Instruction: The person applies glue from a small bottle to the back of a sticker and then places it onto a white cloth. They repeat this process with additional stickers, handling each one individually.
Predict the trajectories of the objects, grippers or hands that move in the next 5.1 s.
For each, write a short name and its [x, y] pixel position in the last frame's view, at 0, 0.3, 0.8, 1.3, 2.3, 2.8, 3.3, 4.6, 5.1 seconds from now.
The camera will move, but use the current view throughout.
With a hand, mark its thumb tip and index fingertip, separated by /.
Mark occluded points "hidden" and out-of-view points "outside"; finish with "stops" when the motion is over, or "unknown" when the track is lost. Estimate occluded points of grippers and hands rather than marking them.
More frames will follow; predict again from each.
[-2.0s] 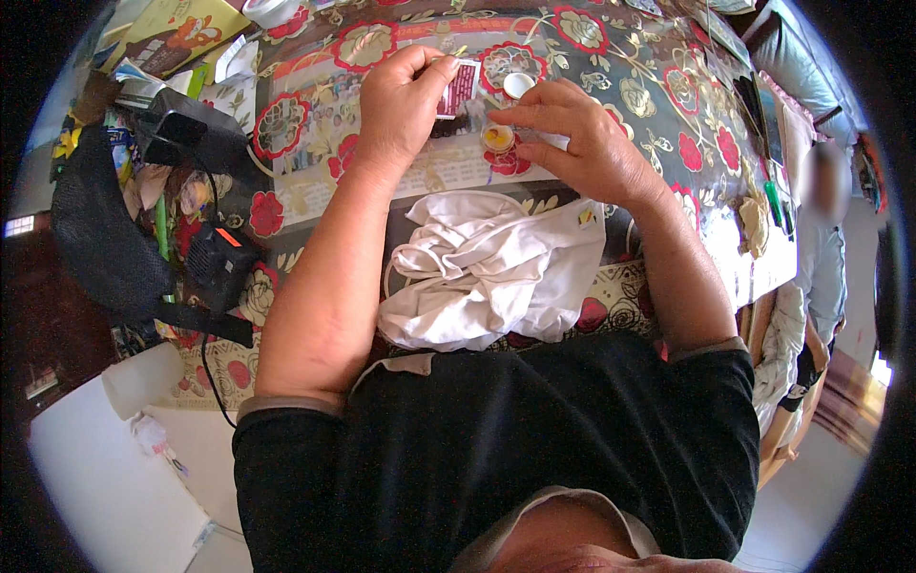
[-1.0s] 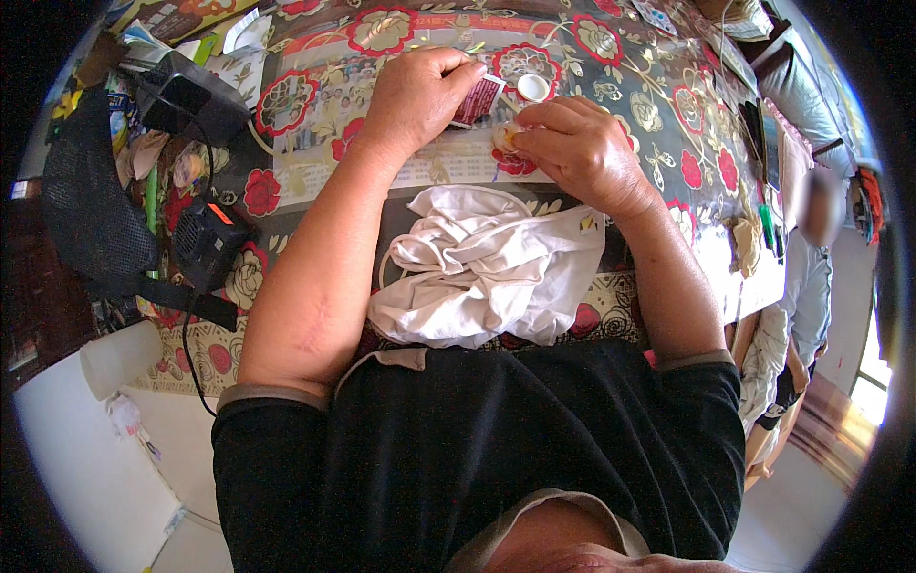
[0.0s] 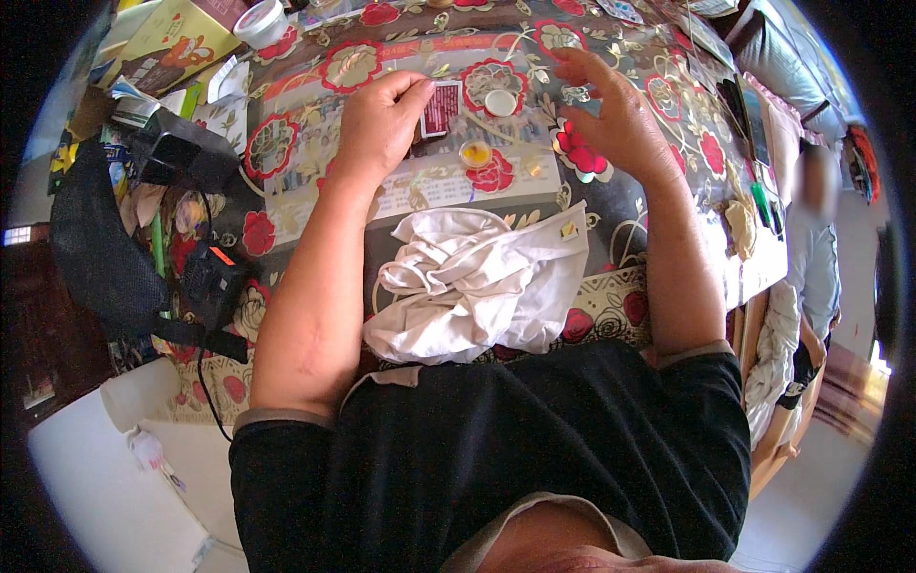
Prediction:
small clear jar with yellow contents: [477, 153] [477, 153] [477, 153] [477, 153] [484, 136] [486, 123] stops
small white jar lid: [499, 103] [499, 103] [499, 109] [503, 125] [510, 133] [504, 119] [499, 115] stops
left hand: [430, 86]/[429, 87] [427, 89]/[434, 83] [418, 80]/[425, 66] [431, 95]/[433, 87] [485, 155]/[484, 114] [487, 137]/[481, 82] [484, 124]/[472, 79] [489, 115]/[478, 92] [479, 106]/[473, 90]
right hand: [570, 106]/[562, 53] [579, 98]/[578, 51] [507, 124]/[491, 61] [514, 141]/[485, 74] [517, 151]/[490, 71] [501, 141]/[500, 65] stops

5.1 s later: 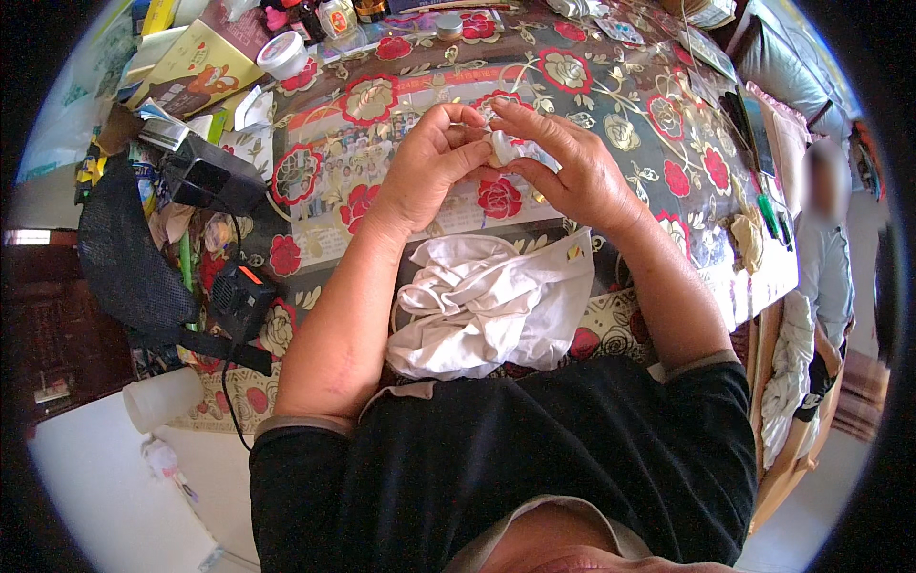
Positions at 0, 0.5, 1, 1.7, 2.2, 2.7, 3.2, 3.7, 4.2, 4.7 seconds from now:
left hand: [486, 139]/[481, 123] [490, 140]/[483, 129] [496, 148]/[485, 132] [494, 144]/[485, 133] [494, 143]/[487, 130] [494, 144]/[484, 131] [481, 133]/[487, 129] [498, 147]/[487, 128] [502, 158]/[495, 136] [503, 149]/[496, 127]
right hand: [513, 168]/[502, 105] [518, 167]/[501, 115] [509, 171]/[502, 108] [517, 169]/[505, 120] [509, 173]/[504, 116] [514, 155]/[512, 97] [506, 185]/[500, 130] [503, 177]/[504, 137] [509, 174]/[508, 133] [508, 156]/[511, 131]

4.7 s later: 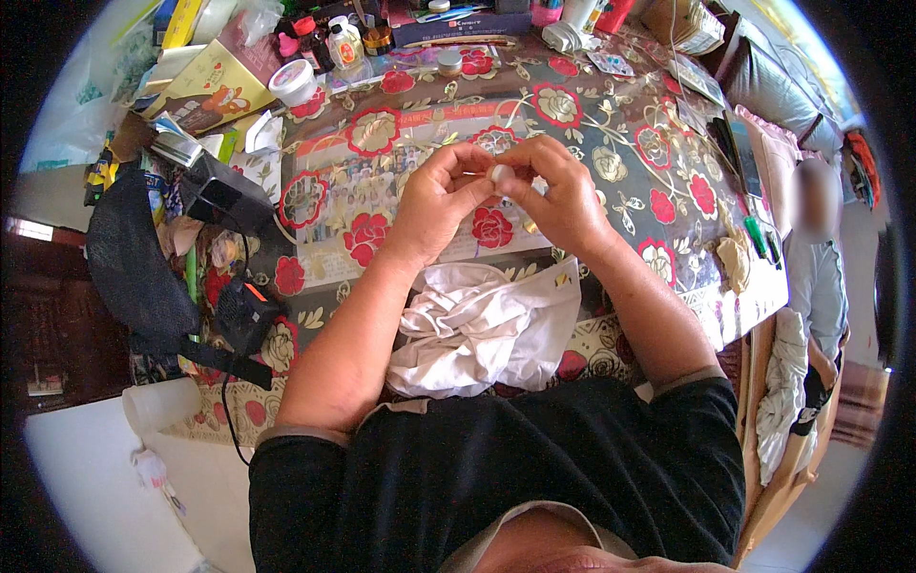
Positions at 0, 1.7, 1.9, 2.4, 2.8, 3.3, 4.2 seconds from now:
small clear jar with yellow contents: [495, 178] [495, 172] [496, 179] [496, 177] [503, 185] [480, 166] [469, 175]
small white jar lid: [501, 175] [502, 173] [502, 179] [503, 177] [514, 186] [483, 161] [473, 173]
left hand: [497, 182]/[491, 161] [497, 179]/[488, 161] [493, 174]/[489, 156] [496, 183]/[490, 164] [507, 198]/[503, 170] [464, 156]/[484, 136] [479, 142]/[493, 161]
right hand: [502, 188]/[505, 165] [499, 199]/[499, 161] [502, 199]/[502, 163] [499, 193]/[505, 169] [517, 163]/[513, 160] [570, 124]/[550, 119] [584, 406]/[570, 399]

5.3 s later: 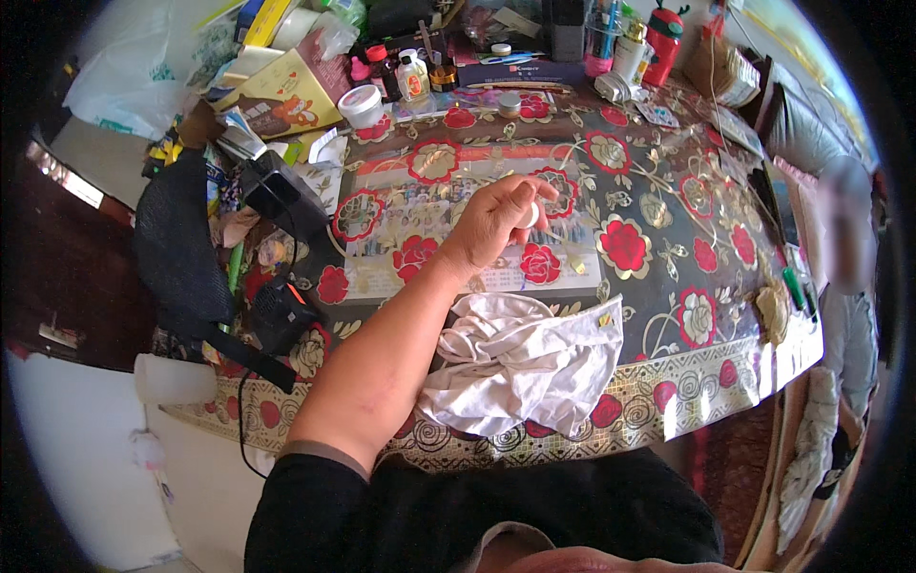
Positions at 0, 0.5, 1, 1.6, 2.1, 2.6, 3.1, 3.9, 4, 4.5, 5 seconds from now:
small clear jar with yellow contents: [524, 216] [540, 221] [536, 221] [536, 225] [535, 220] [538, 220] [500, 197] [456, 177] [459, 179] [480, 173] [497, 169]
small white jar lid: [528, 215] [544, 222] [539, 221] [539, 225] [539, 221] [542, 221] [504, 197] [460, 176] [463, 178] [483, 170] [498, 166]
left hand: [531, 185]/[553, 199] [547, 202]/[555, 207] [545, 203]/[555, 210] [548, 204]/[557, 212] [543, 195]/[558, 210] [546, 198]/[558, 210] [493, 168]/[519, 170] [446, 136]/[465, 129] [450, 135]/[468, 126] [471, 164]/[480, 140] [500, 180]/[493, 144]

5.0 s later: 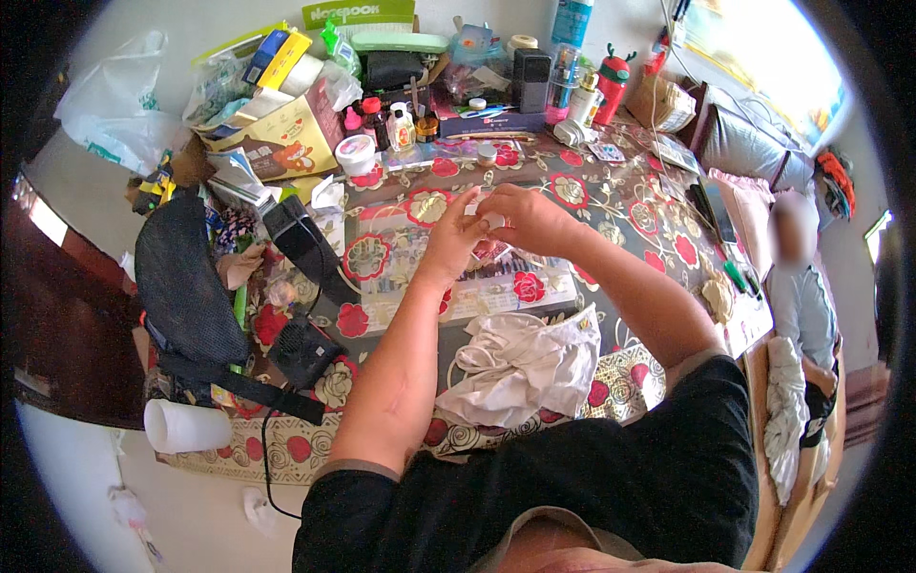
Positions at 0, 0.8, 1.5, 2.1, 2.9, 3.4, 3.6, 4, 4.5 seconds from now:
small clear jar with yellow contents: [482, 212] hidden hidden hidden hidden hidden hidden [491, 74] [490, 74]
small white jar lid: [484, 209] hidden hidden hidden hidden hidden hidden [491, 71] [490, 71]
small round jar with pale gray lid: [487, 153] [488, 150] [466, 107] [451, 101] [449, 118] [457, 102] stops
left hand: [486, 221]/[476, 190] [492, 219]/[496, 208] [500, 218]/[503, 212] stops
right hand: [493, 234]/[482, 210] [488, 164]/[482, 144] [459, 118]/[462, 97] [445, 110]/[457, 91] [442, 133]/[447, 111] [447, 115]/[453, 95] [448, 116]/[454, 97] [485, 93]/[488, 89] [474, 106]/[491, 99]

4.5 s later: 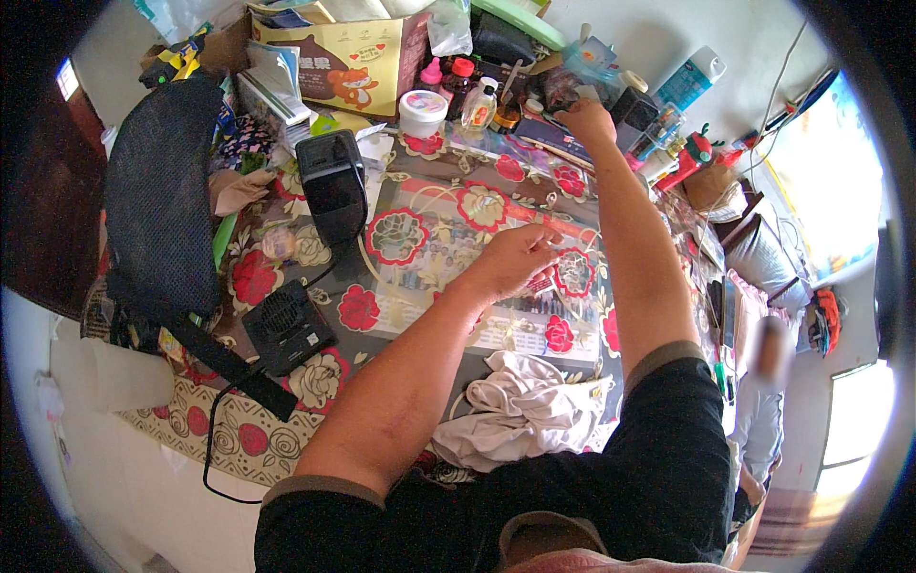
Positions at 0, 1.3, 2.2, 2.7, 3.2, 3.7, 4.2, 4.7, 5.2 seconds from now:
small round jar with pale gray lid: [534, 106] hidden hidden [528, 94] [529, 98] [527, 96] [562, 80] [544, 104] [538, 102]
right hand: [555, 117]/[573, 117] [529, 105]/[551, 98] [511, 107]/[538, 110] [519, 101]/[533, 86] [518, 108]/[531, 86] [515, 107]/[526, 82] [544, 81]/[557, 72] [531, 111]/[546, 99] [533, 105]/[547, 92]

